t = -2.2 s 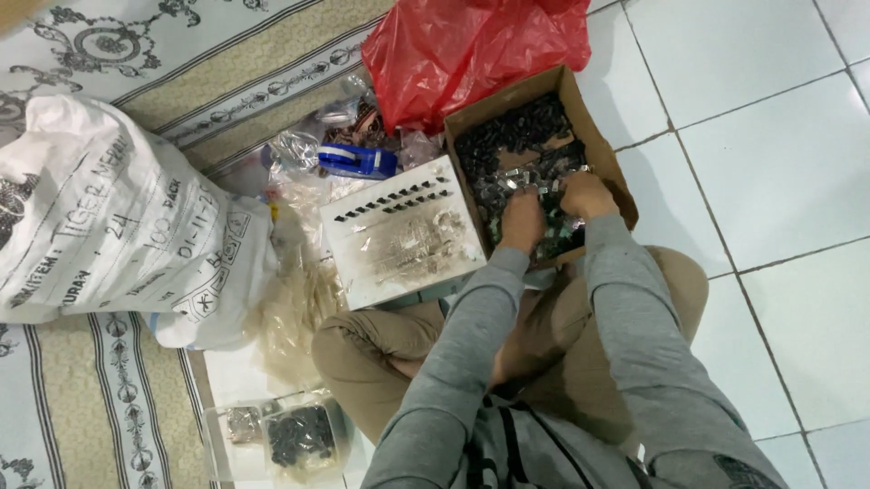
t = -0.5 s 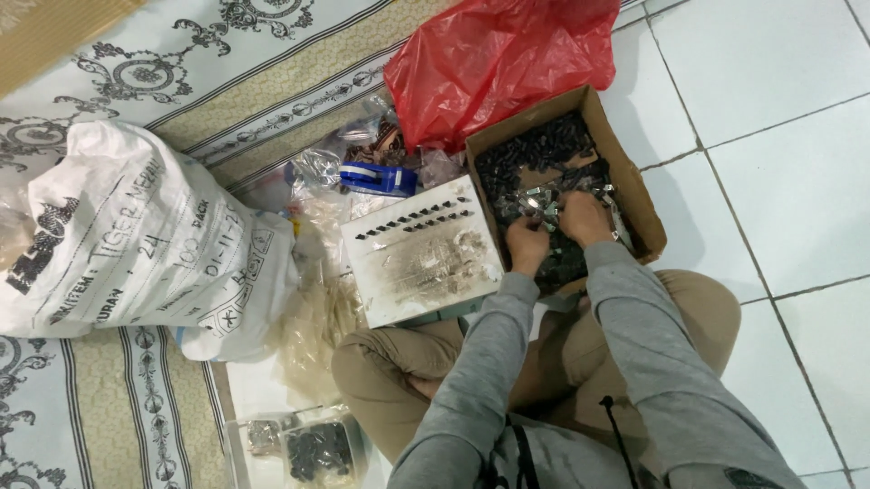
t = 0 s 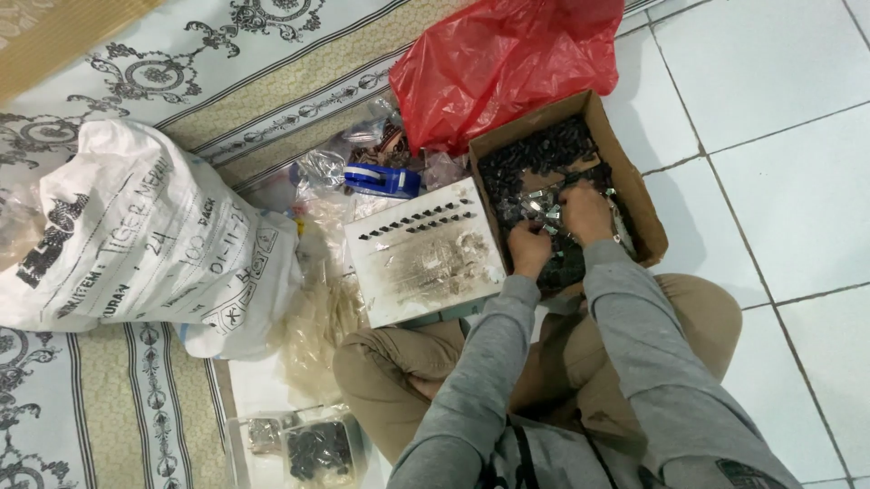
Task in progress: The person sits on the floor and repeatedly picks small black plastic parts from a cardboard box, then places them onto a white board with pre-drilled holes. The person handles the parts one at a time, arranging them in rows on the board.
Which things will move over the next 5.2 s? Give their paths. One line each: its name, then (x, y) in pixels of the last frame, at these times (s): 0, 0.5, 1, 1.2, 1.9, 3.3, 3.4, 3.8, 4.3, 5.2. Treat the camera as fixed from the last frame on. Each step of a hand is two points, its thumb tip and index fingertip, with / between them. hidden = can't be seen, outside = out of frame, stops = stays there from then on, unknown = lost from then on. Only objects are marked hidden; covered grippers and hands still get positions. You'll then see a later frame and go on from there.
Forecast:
small black plastic part: hidden hidden (528, 235) (491, 271) (452, 315) (442, 322) (443, 321) (434, 304) (404, 237) (404, 241)
small silver metal clip: hidden hidden (548, 206) (518, 255) (451, 318) (448, 319) (449, 318) (440, 302) hidden hidden
left hand: (542, 230)/(540, 225) (543, 230)/(541, 227) (534, 235)/(535, 229) (487, 274)/(493, 268) (450, 317)/(449, 308) (450, 317)/(451, 307) (450, 317)/(450, 308) (436, 308)/(436, 296) (418, 275)/(397, 252) (417, 273)/(399, 248)
right hand: (569, 203)/(562, 202) (567, 208)/(566, 205) (555, 212)/(549, 203) (520, 256)/(523, 249) (454, 315)/(453, 309) (442, 328)/(439, 322) (443, 327)/(439, 320) (441, 305)/(441, 298) (409, 236)/(406, 233) (413, 240)/(407, 232)

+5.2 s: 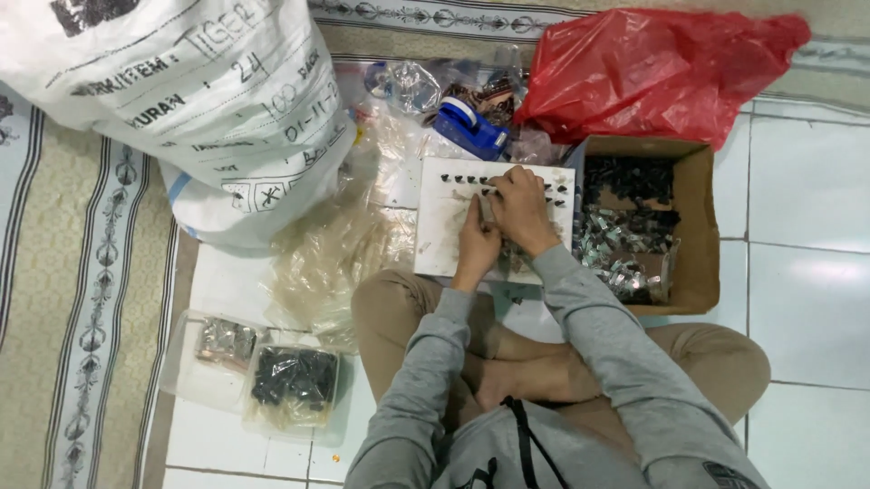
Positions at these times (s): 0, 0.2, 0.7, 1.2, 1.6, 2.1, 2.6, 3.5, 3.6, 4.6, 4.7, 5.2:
small black plastic part: hidden hidden hidden hidden hidden hidden (625, 233) (507, 295) (510, 296) (523, 298) (524, 299) (512, 295)
small silver metal clip: hidden hidden hidden hidden hidden hidden (618, 217) (524, 294) (520, 298) (526, 298) (527, 302) (515, 297)
left hand: (492, 229)/(476, 197) (514, 238)/(501, 217) (635, 262)/(632, 256) (636, 247)/(627, 251) (633, 225)/(623, 209) (601, 237)/(594, 236) (622, 237)/(624, 230) (501, 296)/(507, 291) (501, 295)/(506, 291) (518, 298)/(522, 289) (517, 296)/(523, 286) (507, 294)/(515, 286)
right hand: (493, 196)/(491, 186) (526, 209)/(523, 200) (641, 220)/(651, 208) (642, 209)/(650, 201) (604, 214)/(606, 216) (609, 230)/(600, 240) (623, 219)/(620, 215) (529, 298)/(530, 288) (526, 299)/(527, 291) (532, 303)/(528, 299) (532, 302)/(529, 295) (520, 298)/(514, 291)

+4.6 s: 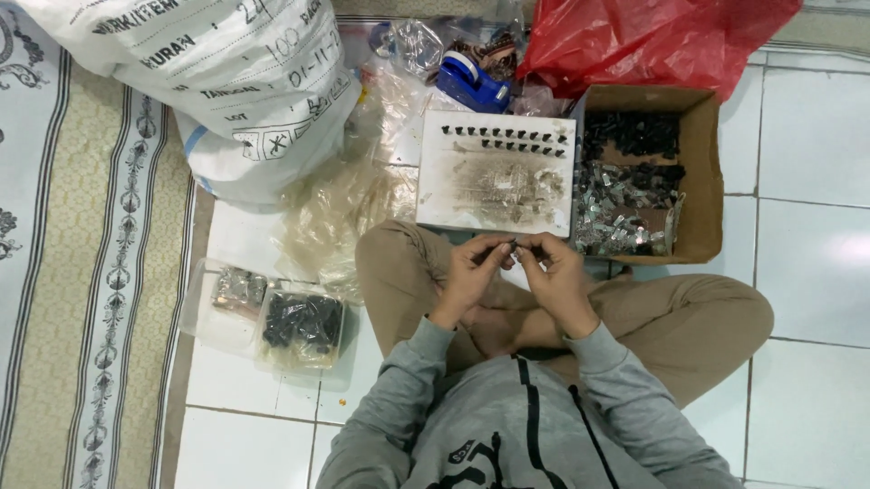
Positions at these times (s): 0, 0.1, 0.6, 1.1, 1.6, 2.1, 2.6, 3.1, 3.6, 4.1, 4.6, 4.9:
small black plastic part: (513, 244) (513, 245) (503, 245) (483, 200) (473, 138) (471, 141) (472, 141) (479, 141) stops
small silver metal clip: (515, 244) (516, 248) (506, 247) (486, 201) hidden hidden hidden hidden hidden hidden hidden hidden
left hand: (507, 245)/(512, 236) (507, 243)/(513, 234) (499, 243)/(506, 236) (482, 208)/(482, 194) (473, 176)/(460, 145) (479, 177)/(463, 147) (482, 177)/(466, 148) (486, 184)/(478, 191) (596, 191)/(598, 188) (638, 149)/(632, 137) (627, 143)/(628, 137) (612, 187)/(607, 189)
right hand: (520, 249)/(517, 245) (520, 247)/(517, 241) (511, 248)/(506, 241) (492, 203)/(488, 195) (475, 144)/(474, 138) (475, 146)/(474, 142) (474, 149)/(471, 136) (555, 189)/(558, 186) (614, 226)/(620, 222) (624, 205)/(630, 195) (635, 187)/(636, 188) (629, 193)/(632, 190)

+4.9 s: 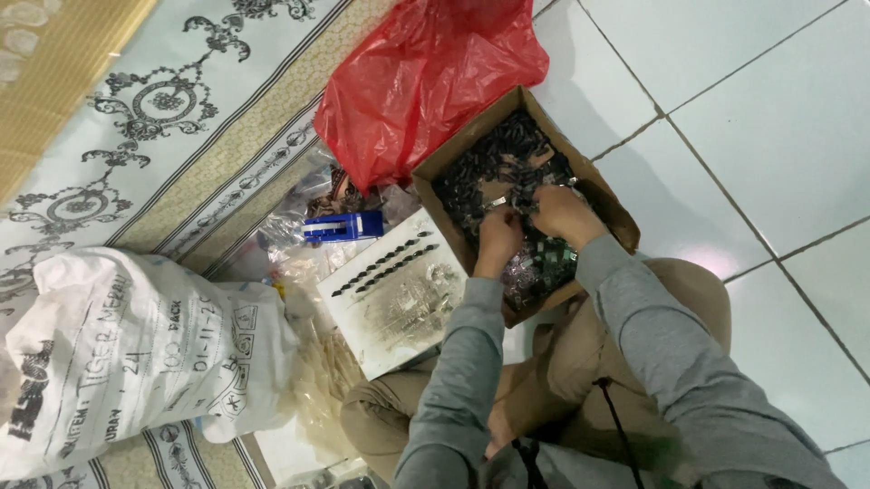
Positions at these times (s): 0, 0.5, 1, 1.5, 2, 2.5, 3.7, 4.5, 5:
small black plastic part: hidden hidden (517, 244) (452, 317) (454, 367) (454, 365) (448, 358) (443, 359) (381, 325)
small silver metal clip: hidden hidden hidden (484, 270) (447, 371) (439, 382) (444, 363) (438, 365) hidden
left hand: (516, 214)/(517, 213) (522, 228)/(521, 228) (518, 245)/(518, 242) (441, 325)/(448, 317) (444, 378)/(445, 369) (447, 378)/(445, 366) (441, 368)/(441, 356) (436, 371)/(434, 359) (391, 358)/(372, 341)
right hand: (531, 213)/(538, 200) (523, 222)/(528, 222) (534, 231)/(539, 239) (486, 275)/(487, 274) (450, 370)/(448, 367) (443, 381)/(443, 380) (443, 371)/(446, 359) (436, 378)/(434, 362) (375, 334)/(374, 328)

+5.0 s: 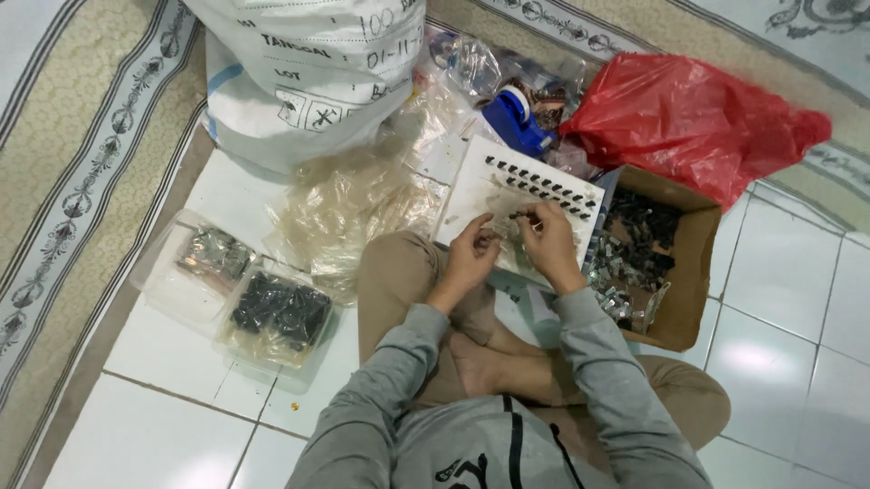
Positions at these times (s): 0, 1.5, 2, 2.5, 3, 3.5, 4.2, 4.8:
small black plastic part: (517, 215) (503, 176) stops
left hand: (496, 242)/(491, 215) (502, 214)/(494, 179) (503, 214)/(495, 178) (506, 217)/(496, 182) (593, 261)/(598, 243) (625, 280)/(623, 274) (606, 274)/(608, 261) (630, 266)/(622, 270)
right hand: (520, 216)/(521, 211) (504, 181)/(504, 176) (504, 184)/(504, 172) (528, 214)/(526, 206) (616, 276)/(615, 270) (641, 263)/(648, 261) (600, 267)/(594, 271) (624, 261)/(619, 264)

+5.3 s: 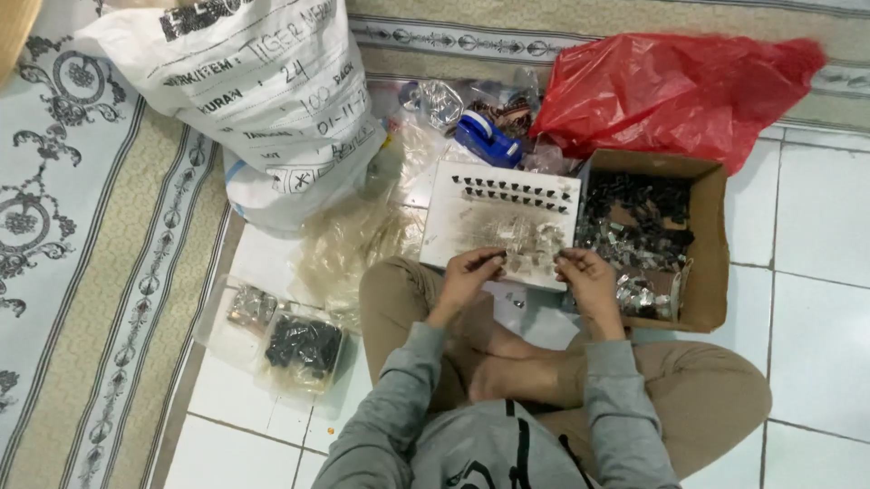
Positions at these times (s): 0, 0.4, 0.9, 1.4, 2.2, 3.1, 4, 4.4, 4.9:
small black plastic part: (500, 257) (479, 278) (476, 281) (483, 286) (478, 283) (478, 283) (456, 188) stops
small silver metal clip: (559, 255) (487, 277) (480, 282) (486, 288) (481, 284) (481, 284) hidden hidden hidden
left hand: (500, 259)/(502, 251) (475, 282)/(477, 272) (473, 284)/(475, 274) (479, 289)/(483, 278) (473, 284)/(478, 278) (477, 285)/(483, 278) (447, 215)/(441, 193) (455, 220)/(446, 192) (460, 222)/(447, 193)
right hand: (560, 260)/(563, 254) (490, 278)/(493, 271) (482, 282)/(483, 277) (488, 289)/(487, 283) (481, 285)/(483, 279) (480, 287)/(475, 283) (457, 193)/(456, 186) stops

